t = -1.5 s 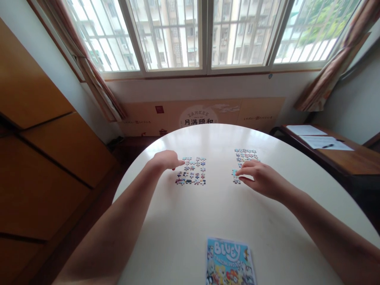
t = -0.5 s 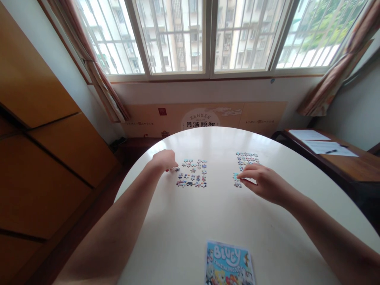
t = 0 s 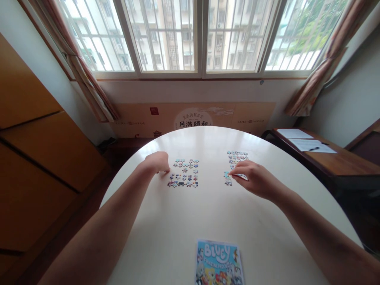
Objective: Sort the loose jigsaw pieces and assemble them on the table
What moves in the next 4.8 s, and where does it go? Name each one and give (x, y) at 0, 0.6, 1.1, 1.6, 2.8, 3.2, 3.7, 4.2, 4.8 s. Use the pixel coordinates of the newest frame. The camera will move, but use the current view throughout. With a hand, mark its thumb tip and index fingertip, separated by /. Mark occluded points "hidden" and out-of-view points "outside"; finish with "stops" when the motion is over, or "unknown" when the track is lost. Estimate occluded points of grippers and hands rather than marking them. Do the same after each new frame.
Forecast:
small dark blue jigsaw piece: (184, 169) (206, 166) (219, 179) (220, 182) (223, 177) (223, 180) (217, 186) stops
left hand: (167, 173)/(165, 171) (205, 166)/(205, 166) (219, 179)/(215, 176) (220, 181)/(215, 177) (225, 176)/(219, 174) (225, 181)/(221, 175) (216, 191)/(217, 186) (218, 188)/(213, 185) (219, 191)/(213, 188)
right hand: (234, 177)/(231, 179) (232, 175)/(226, 176) (228, 179)/(224, 178) (225, 183)/(224, 186) (227, 182)/(228, 179) (228, 184)/(227, 182) (227, 177)/(225, 178) (221, 190)/(220, 188) (221, 191)/(220, 187)

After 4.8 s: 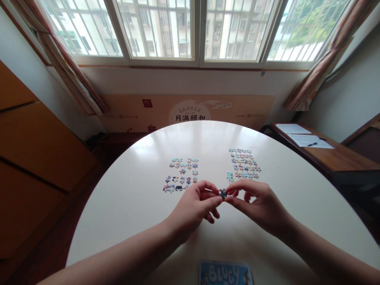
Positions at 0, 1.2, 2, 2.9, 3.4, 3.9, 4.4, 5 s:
small dark blue jigsaw piece: (223, 194) (228, 197) (236, 189) stops
left hand: (226, 200)/(218, 195) (226, 201)/(226, 195) (222, 216)/(225, 220) stops
right hand: (227, 200)/(226, 194) (233, 201)/(229, 201) (243, 190)/(237, 191) (241, 189)/(237, 189) (238, 192)/(235, 189) (237, 191)/(234, 192) (238, 190)/(233, 187) (240, 190)/(235, 185)

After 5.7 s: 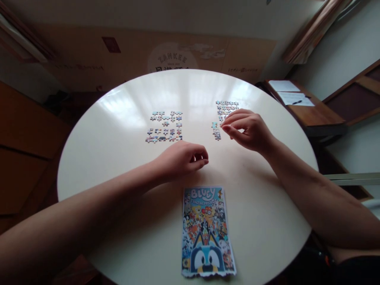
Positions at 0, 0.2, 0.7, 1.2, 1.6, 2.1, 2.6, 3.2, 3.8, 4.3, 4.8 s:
left hand: (205, 163)/(206, 165) (208, 163)/(205, 166) (142, 93)/(143, 101) (133, 106)/(144, 108) (135, 111)/(147, 115) (131, 107)/(140, 115) (122, 97)/(131, 109) (143, 118)/(156, 119) (143, 125)/(154, 130) (127, 126)/(135, 130) (126, 127)/(131, 128)
right hand: (224, 129)/(229, 141) (226, 127)/(234, 143) (247, 111)/(239, 133) (244, 112)/(237, 132) (244, 113)/(238, 133) (242, 115)/(237, 134) (242, 116)/(236, 134) (241, 116)/(236, 134) (238, 117)/(234, 136) stops

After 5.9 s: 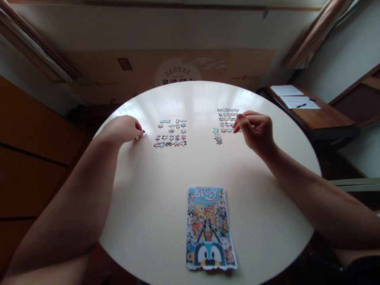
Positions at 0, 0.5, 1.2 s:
small multicolored jigsaw piece: (144, 133) (203, 147) (204, 157)
left hand: (144, 136)/(140, 135) (201, 147)/(201, 147) (205, 158)/(199, 156)
right hand: (238, 116)/(236, 135) (215, 146)/(213, 148) (208, 160)/(208, 161)

